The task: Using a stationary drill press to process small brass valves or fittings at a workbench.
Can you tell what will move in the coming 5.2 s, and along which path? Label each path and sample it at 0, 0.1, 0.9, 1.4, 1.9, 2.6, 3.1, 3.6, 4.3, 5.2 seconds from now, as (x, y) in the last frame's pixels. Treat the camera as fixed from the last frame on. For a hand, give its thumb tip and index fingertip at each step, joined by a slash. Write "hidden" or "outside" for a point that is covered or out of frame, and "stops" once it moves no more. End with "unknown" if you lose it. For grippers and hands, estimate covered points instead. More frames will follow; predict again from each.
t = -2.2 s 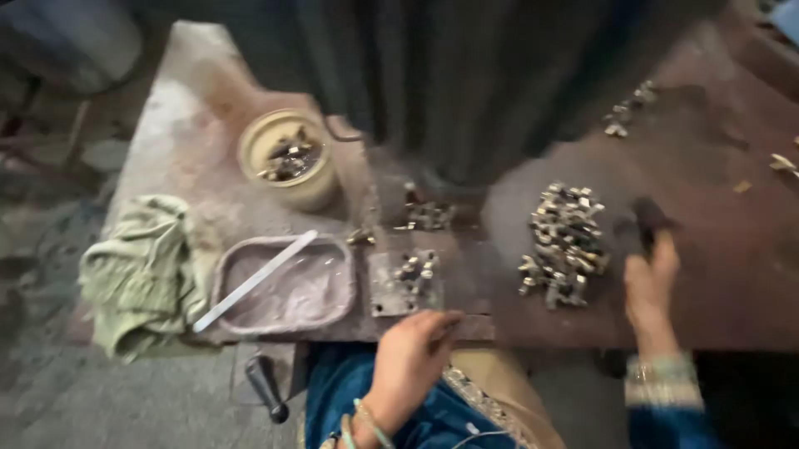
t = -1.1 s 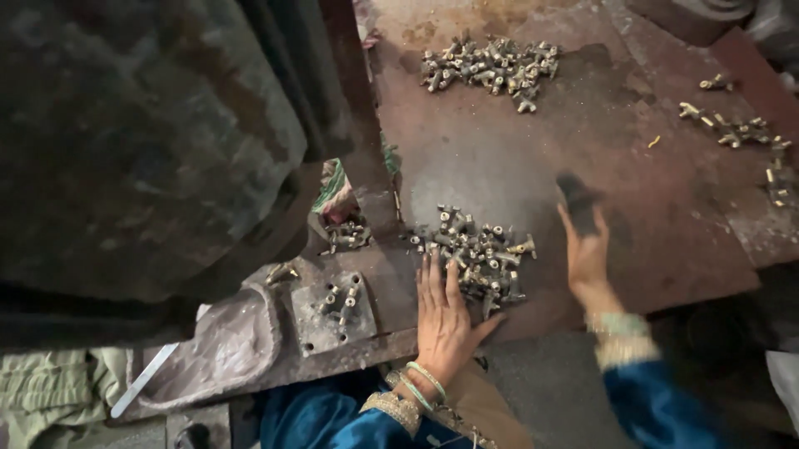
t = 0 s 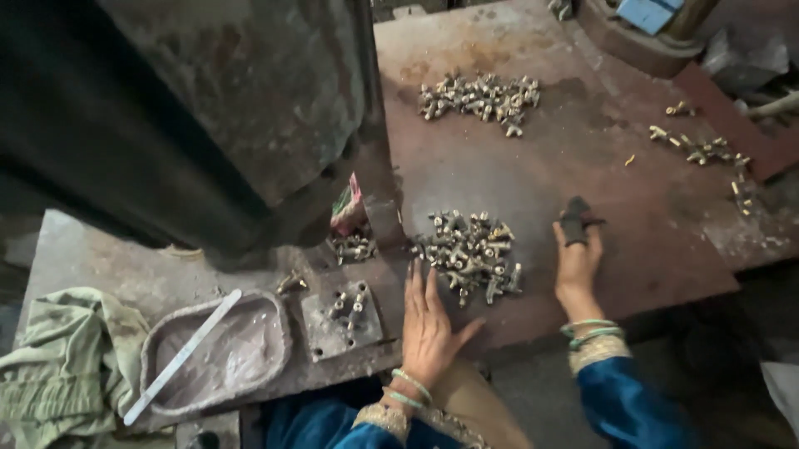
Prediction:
bunch of small brass fittings: (481, 99) (481, 99) (481, 99) (481, 99) (494, 84) (503, 83) (509, 85) (509, 85) (509, 85) (512, 71)
left hand: (481, 320)/(428, 268) (483, 322)/(427, 268) (439, 81)/(412, 74) (353, 45)/(340, 34) (465, 80)/(446, 74) (484, 113)/(478, 104) (481, 139)/(473, 131) (411, 116)/(413, 114) (430, 120)/(426, 122) (493, 98)/(500, 90)
right hand: (578, 221)/(582, 205) (612, 205)/(618, 188) (628, 238)/(621, 184) (631, 249)/(622, 200) (637, 234)/(636, 208) (640, 232)/(639, 197) (633, 229)/(628, 195) (634, 233)/(636, 205) (638, 234)/(634, 197) (628, 220)/(627, 189)

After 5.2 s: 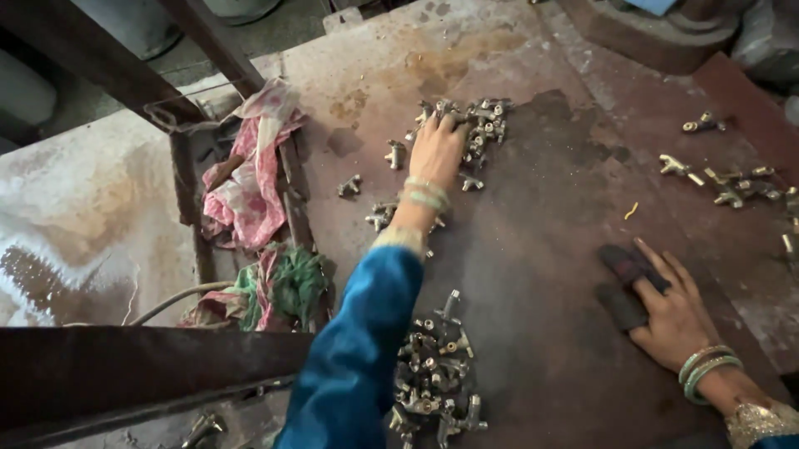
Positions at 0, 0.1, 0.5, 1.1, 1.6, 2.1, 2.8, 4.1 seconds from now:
bunch of small brass fittings: (464, 131) (453, 139) (459, 133) (477, 136) (469, 148) stops
left hand: (457, 143)/(467, 132) (434, 181)/(448, 155) (463, 146)/(460, 136) (431, 132)/(433, 140) (366, 184)/(366, 185) (416, 350)/(400, 334) (353, 419)/(351, 374) (456, 305)/(453, 279)
right hand: (627, 312)/(627, 272) (627, 319)/(621, 269) (630, 327)/(626, 276) (643, 330)/(637, 273) (644, 333)/(643, 286) (655, 315)/(649, 265) (644, 298)/(650, 264) (654, 320)/(646, 265)

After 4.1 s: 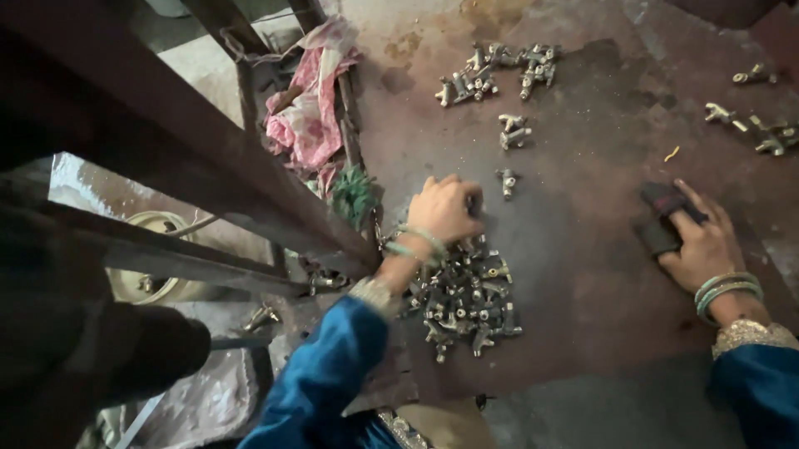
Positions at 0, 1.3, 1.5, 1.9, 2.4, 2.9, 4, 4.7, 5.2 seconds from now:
heap of small brass fittings: (464, 297) (464, 297) (464, 297) (452, 283) (448, 286) (433, 282) stops
bunch of small brass fittings: (499, 72) (470, 142) (462, 180) (463, 232) (426, 259) hidden hidden hidden hidden
brass valve fitting: (319, 350) (319, 350) (319, 350) (319, 350) (319, 350) (319, 350) (294, 328) (287, 307) (295, 300)
left hand: (474, 230)/(473, 207) (516, 145)/(507, 106) (517, 178)/(508, 131) (505, 230)/(509, 196) (409, 316)/(425, 281) outside/(266, 446) (246, 385)/(230, 367) (401, 351)/(397, 338) (354, 402)/(364, 373)
right hand: (663, 249)/(661, 197) (651, 239)/(656, 197) (653, 225)/(696, 164) (424, 340)/(501, 294) (461, 332)/(508, 289) (359, 359)/(341, 326) (320, 329)/(314, 298) (318, 339)/(298, 313) (277, 325)/(275, 301)

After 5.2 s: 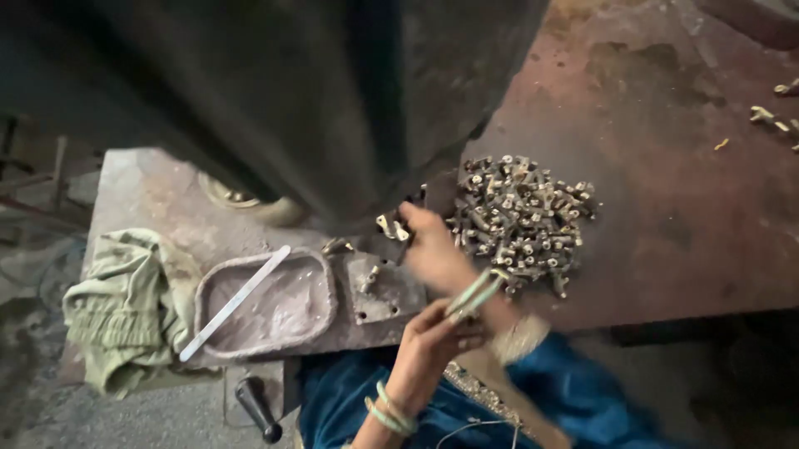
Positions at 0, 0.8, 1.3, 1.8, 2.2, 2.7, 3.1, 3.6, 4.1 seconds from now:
brass valve fitting: (392, 227) (404, 219) (401, 227) (406, 223) (395, 235) (406, 242) (406, 233) (401, 235) (400, 241)
brass valve fitting: hidden (379, 282) (389, 286) (398, 290) stops
small brass valve pin: hidden hidden hidden hidden (283, 310) (319, 319) (365, 323) (378, 324) hidden
left hand: (446, 321)/(452, 299) (400, 329)/(405, 297) (400, 303)/(398, 278) (442, 326)/(449, 302) (295, 339)/(298, 324) (307, 326)/(307, 313) (362, 339)/(355, 329) (376, 328)/(366, 311) (378, 304)/(367, 277)
right hand: (379, 242)/(379, 222) (383, 259)/(377, 232) (375, 255)/(372, 251) (359, 259)/(355, 249) (355, 230)/(361, 220) (371, 235)/(374, 222) (368, 226)/(375, 225) (362, 230)/(364, 217) (360, 234)/(363, 223)

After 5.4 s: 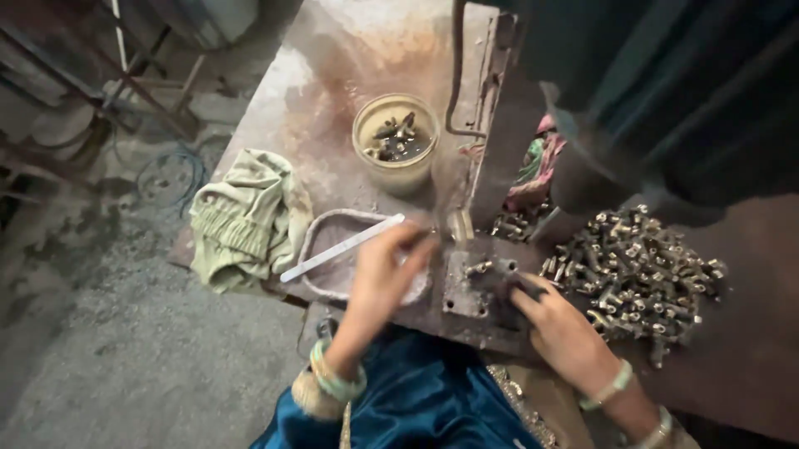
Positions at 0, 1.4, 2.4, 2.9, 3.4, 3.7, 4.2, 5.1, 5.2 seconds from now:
brass valve fitting: (507, 269) (493, 211) (510, 220) (516, 215) (513, 217) (533, 218) (537, 227) (532, 220) (527, 225)
brass valve fitting: hidden hidden (519, 328) (499, 303) (479, 277) stops
small brass valve pin: hidden hidden hidden hidden hidden hidden (392, 258) (461, 299) (462, 298)
left hand: (431, 247)/(428, 235) (523, 317)/(532, 295) (519, 339)/(522, 326) (473, 299)/(480, 268) (567, 292)/(571, 279) (562, 335)/(558, 319) (389, 294)/(394, 286) (457, 318)/(455, 306) (462, 320)/(460, 307)
right hand: (536, 327)/(509, 289) (492, 227)/(495, 224) (488, 235)/(476, 224) (486, 237)/(479, 226) (492, 234)/(487, 204) (485, 225)/(489, 211) (498, 220)/(507, 210) (495, 213)/(500, 205) (495, 213)/(499, 202)

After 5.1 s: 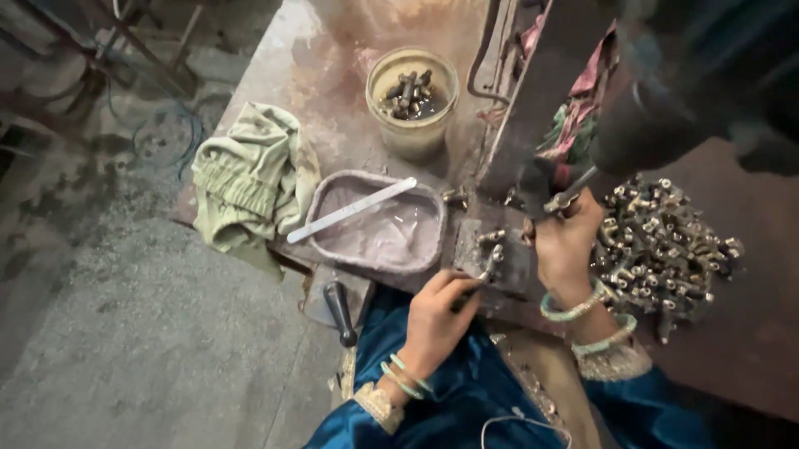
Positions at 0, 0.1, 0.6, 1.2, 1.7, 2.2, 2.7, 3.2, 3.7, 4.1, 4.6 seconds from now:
brass valve fitting: (561, 203) (555, 209) (556, 210) (562, 203) (555, 205) (540, 237) hidden hidden hidden hidden hidden
brass valve fitting: (492, 237) (492, 237) (492, 243) (475, 269) (480, 272) (503, 267) (522, 262) (519, 248) (546, 209) (530, 205) (532, 196)
left hand: (475, 297)/(475, 284) (481, 299)/(480, 286) (483, 262)/(491, 233) (476, 277)/(466, 249) (480, 279)/(473, 252) (496, 234)/(516, 205) (448, 218)/(443, 193) (530, 263)/(523, 232) (490, 270)/(488, 236) (574, 261)/(597, 242) (539, 314)/(549, 301)
right hand: (528, 192)/(532, 185) (527, 191)/(532, 181) (524, 193)/(528, 190) (530, 185)/(536, 176) (527, 186)/(532, 176) (535, 231)/(530, 200) (552, 308)/(530, 269) (533, 284)/(536, 238) (524, 194)/(528, 186) (510, 201)/(516, 199) (518, 216)/(506, 190)

